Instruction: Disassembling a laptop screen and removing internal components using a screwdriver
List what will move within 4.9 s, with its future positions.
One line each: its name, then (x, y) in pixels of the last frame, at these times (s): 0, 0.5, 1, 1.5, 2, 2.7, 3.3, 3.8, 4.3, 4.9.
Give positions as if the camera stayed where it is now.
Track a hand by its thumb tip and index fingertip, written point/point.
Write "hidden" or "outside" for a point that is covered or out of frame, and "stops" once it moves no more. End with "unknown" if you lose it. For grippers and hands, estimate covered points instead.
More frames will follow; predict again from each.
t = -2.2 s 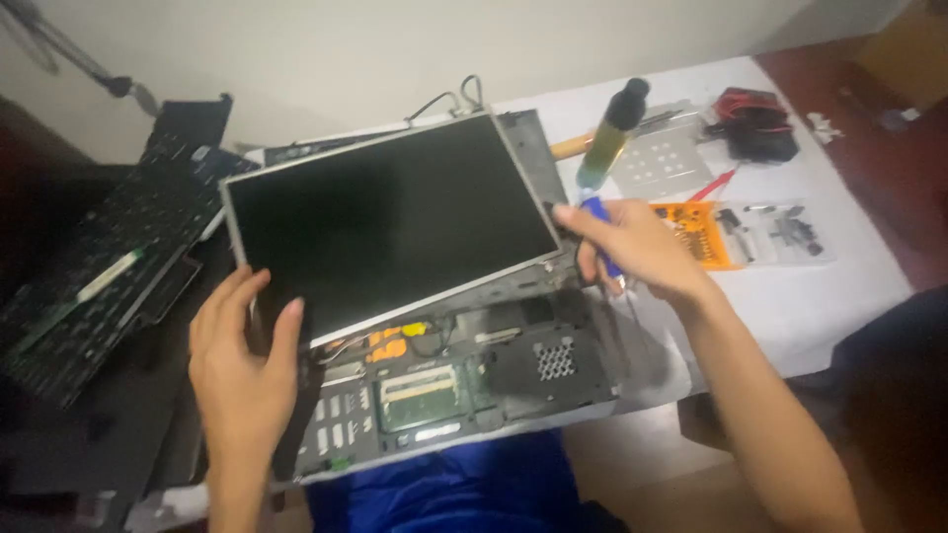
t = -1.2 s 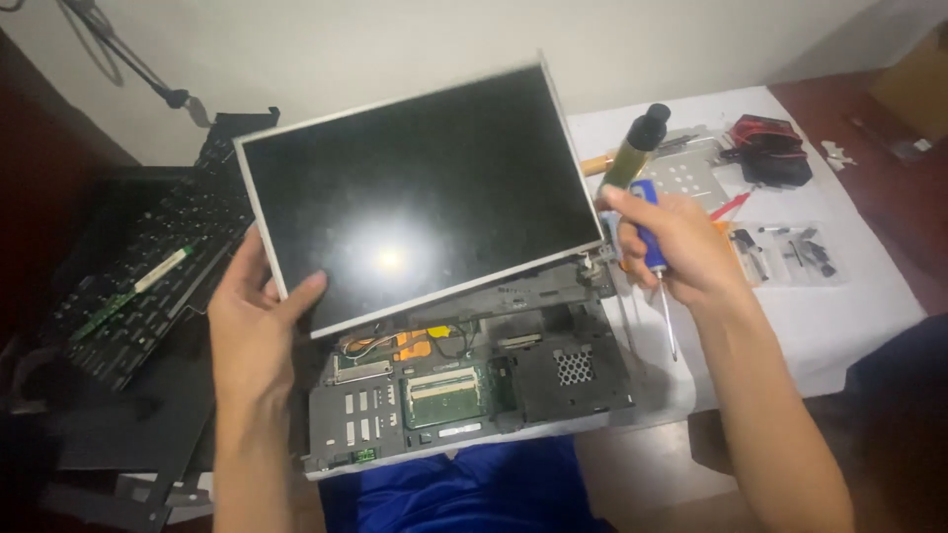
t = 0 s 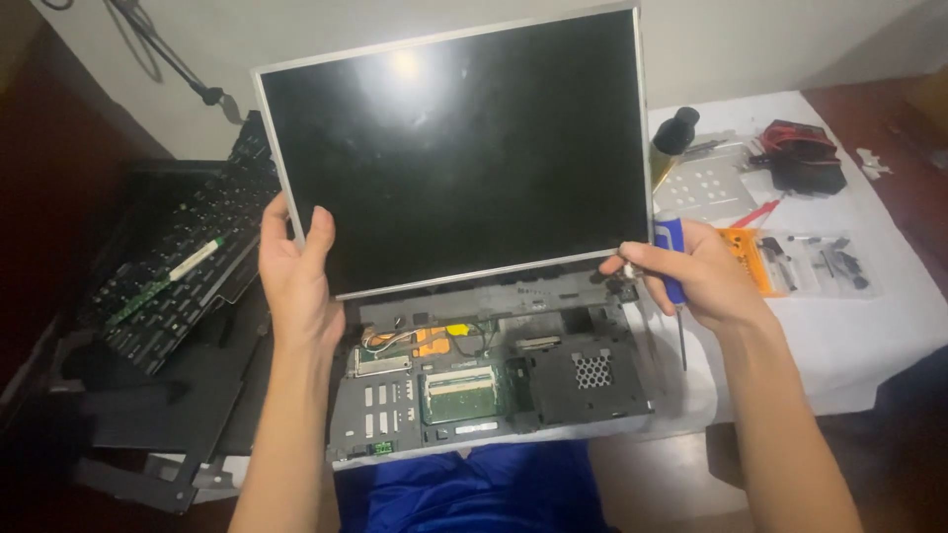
LCD screen panel: (467, 154) (460, 149) (444, 158) (463, 174) (471, 212) (458, 244) stops
blue-handled screwdriver: (674, 277) (671, 256) (667, 267) (660, 287) (650, 279) (641, 292) (643, 298) (646, 297) (640, 292) (635, 278)
narrow green and white inverter board: (166, 280) (166, 280) (166, 280) (166, 280) (166, 280) (166, 280) (178, 285) (209, 277) (511, 252) (522, 278)
left hand: (317, 207)/(300, 188) (303, 216)/(269, 197) (306, 213)/(275, 196) (320, 215)/(297, 202) (339, 235)/(319, 236) (264, 275)/(235, 256) (165, 311)/(152, 290) (171, 297)/(196, 280) (500, 255)/(504, 248) (515, 274)/(519, 273)
right hand: (631, 234)/(632, 259) (620, 247)/(635, 264) (607, 268)/(627, 266) (597, 274)/(633, 266) (601, 286)/(652, 310) (586, 296)/(621, 264) (587, 300)/(608, 270) (595, 299)/(610, 275) (600, 306)/(600, 272) (589, 297)/(597, 274)

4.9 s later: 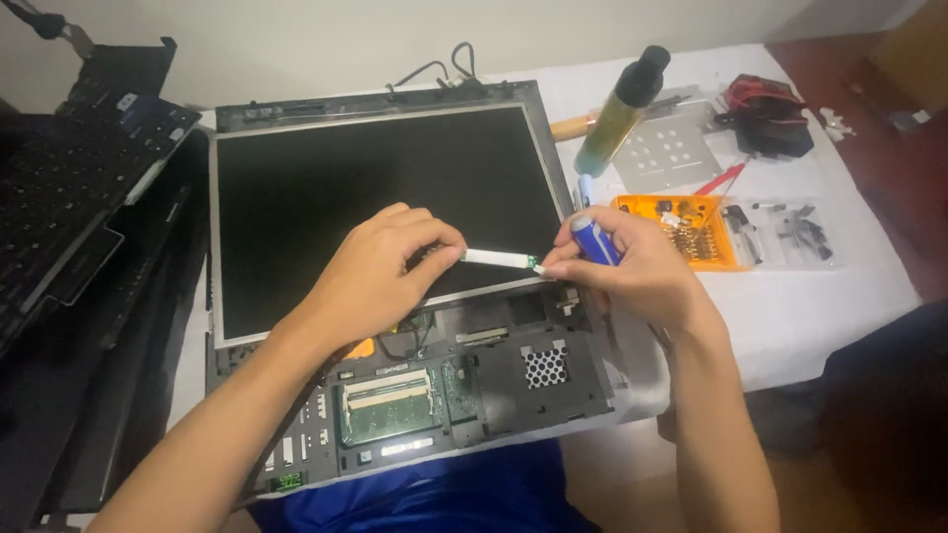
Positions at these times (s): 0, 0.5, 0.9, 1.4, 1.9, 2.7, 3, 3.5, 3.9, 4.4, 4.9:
narrow green and white inverter board: (468, 255) (470, 261) (474, 263) (475, 262) (477, 264) (478, 266) (472, 273) (470, 274) (471, 291) (481, 308) (479, 315)
left hand: (457, 252)/(463, 251) (459, 253)/(471, 254) (462, 254)/(475, 254) (462, 255)/(474, 253) (465, 255)/(476, 259) (465, 269)/(476, 265) (407, 256)/(418, 250) (384, 283)/(397, 263) (386, 306)/(393, 304) (402, 346)/(405, 327) (348, 302)/(349, 290)
right hand: (547, 276)/(556, 249) (551, 277)/(551, 254) (549, 277)/(552, 251) (552, 277)/(553, 250) (551, 276)/(552, 251) (549, 278)/(552, 249) (553, 280)/(555, 248) (550, 282)/(553, 244) (550, 288)/(549, 249) (551, 306)/(549, 252) (564, 263)/(559, 236)

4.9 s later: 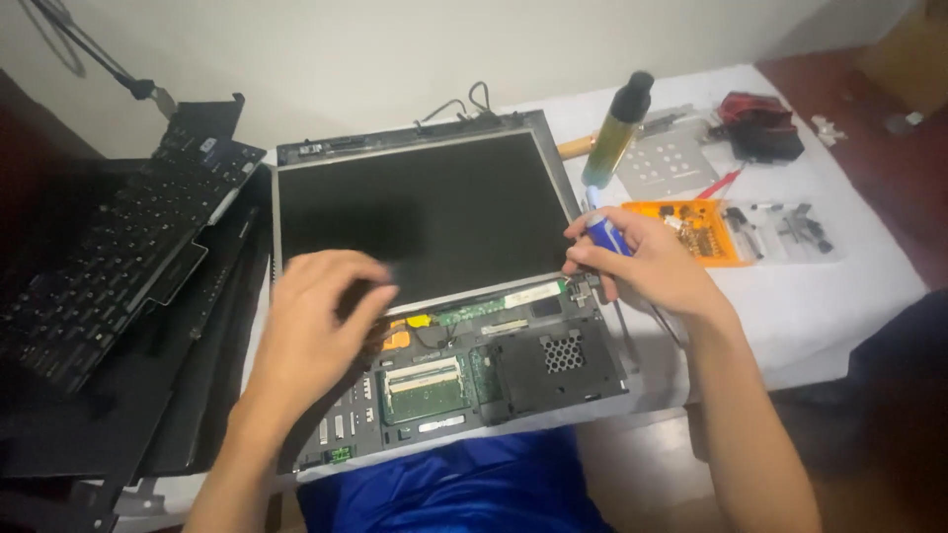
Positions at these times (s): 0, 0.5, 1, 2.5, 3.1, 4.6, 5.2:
LCD screen panel: (419, 225) (421, 223) (418, 224) (414, 178) (413, 190) stops
blue-handled screwdriver: (613, 247) (631, 224) (621, 225) (622, 209) (622, 222) (576, 240) (601, 224)
narrow green and white inverter board: (501, 303) (494, 298) (494, 298) (494, 298) (494, 298) (489, 259) (494, 269)
left hand: (389, 294)/(390, 284) (343, 293)/(277, 249) (345, 294)/(285, 249) (343, 251)/(287, 185) (349, 262)/(304, 213) (335, 242)/(320, 221) (331, 247)/(283, 215)
right hand: (573, 258)/(569, 236) (583, 215)/(600, 219) (576, 214)/(588, 222) (580, 162)/(588, 163) (569, 190)/(577, 181) (530, 258)/(535, 226) (560, 216)/(565, 199)

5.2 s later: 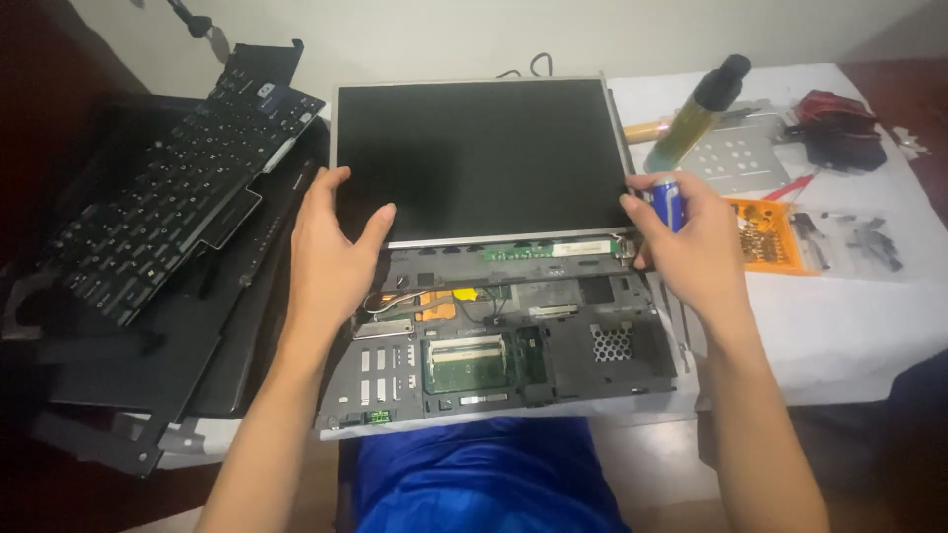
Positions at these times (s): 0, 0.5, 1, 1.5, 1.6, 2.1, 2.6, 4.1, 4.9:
LCD screen panel: (477, 160) (479, 163) (480, 160) (480, 160) (479, 161) (481, 163) (480, 159) (485, 208) (485, 208)
blue-handled screwdriver: (670, 216) (630, 253) (611, 262) (631, 241) (625, 243) (649, 240) (672, 184) (726, 249) (671, 291)
narrow green and white inverter board: (548, 250) (545, 251) (545, 248) (563, 208) (556, 208) (554, 216) (556, 217) (556, 217) (556, 274)
left hand: (389, 209)/(342, 171) (399, 216)/(355, 174) (402, 218)/(361, 176) (403, 218)/(361, 177) (404, 217)/(363, 178) (403, 217)/(360, 174) (385, 213)/(338, 174) (510, 277)/(512, 228) (556, 275)/(545, 280)
right hand: (628, 203)/(633, 185) (610, 266)/(600, 232) (618, 270)/(594, 247) (608, 242)/(603, 220) (604, 243)/(598, 221) (610, 234)/(614, 211) (639, 183)/(642, 184) (681, 218)/(682, 206) (631, 291)/(624, 267)

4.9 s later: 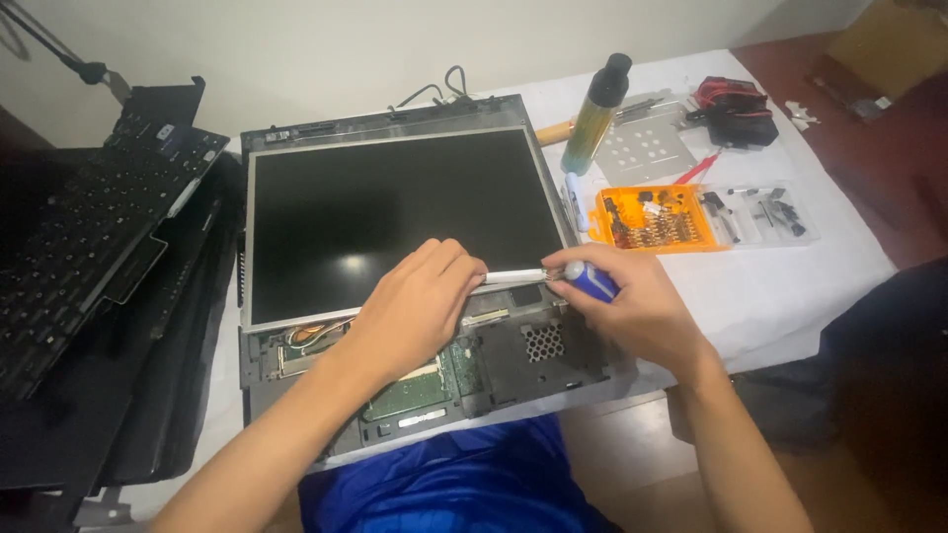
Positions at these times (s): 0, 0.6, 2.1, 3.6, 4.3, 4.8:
blue-handled screwdriver: (591, 281) (587, 277) (576, 287) (568, 274) stops

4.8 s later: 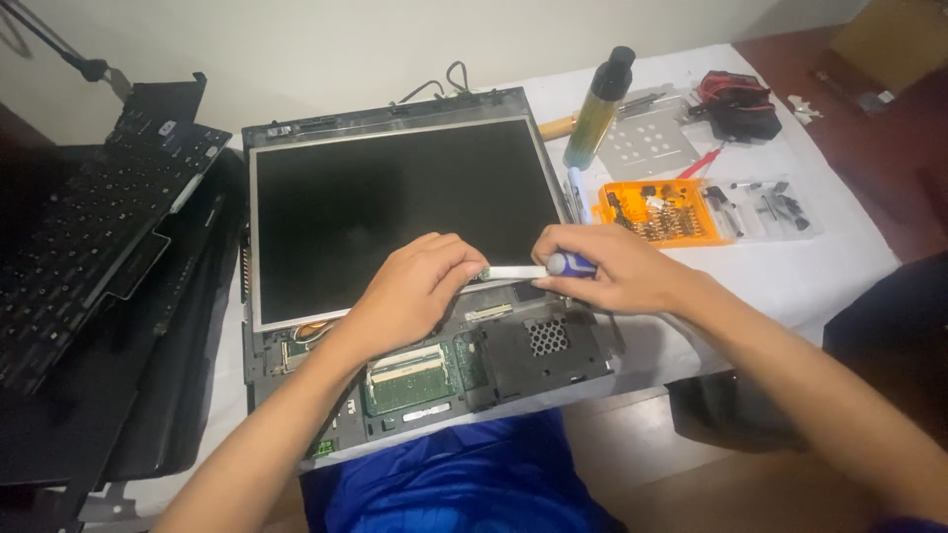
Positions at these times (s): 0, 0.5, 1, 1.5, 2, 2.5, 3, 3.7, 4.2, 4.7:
blue-handled screwdriver: (572, 266) (591, 257) (612, 268) (609, 258) (596, 244) (594, 242) hidden hidden hidden (606, 259)
narrow green and white inverter board: (490, 272) (486, 265) (481, 246) (413, 216) (483, 243) (482, 246) (475, 245) (476, 245) stops
left hand: (478, 258)/(485, 275) (470, 253)/(478, 269) (463, 245)/(475, 260) (397, 225)/(409, 219) (478, 248)/(480, 240) stops
right hand: (541, 280)/(545, 269) (556, 269)/(571, 264) (573, 289)/(595, 271) (570, 275)/(591, 263) (556, 261)/(576, 256) (554, 261)/(571, 251) (660, 413)/(648, 401) unknown

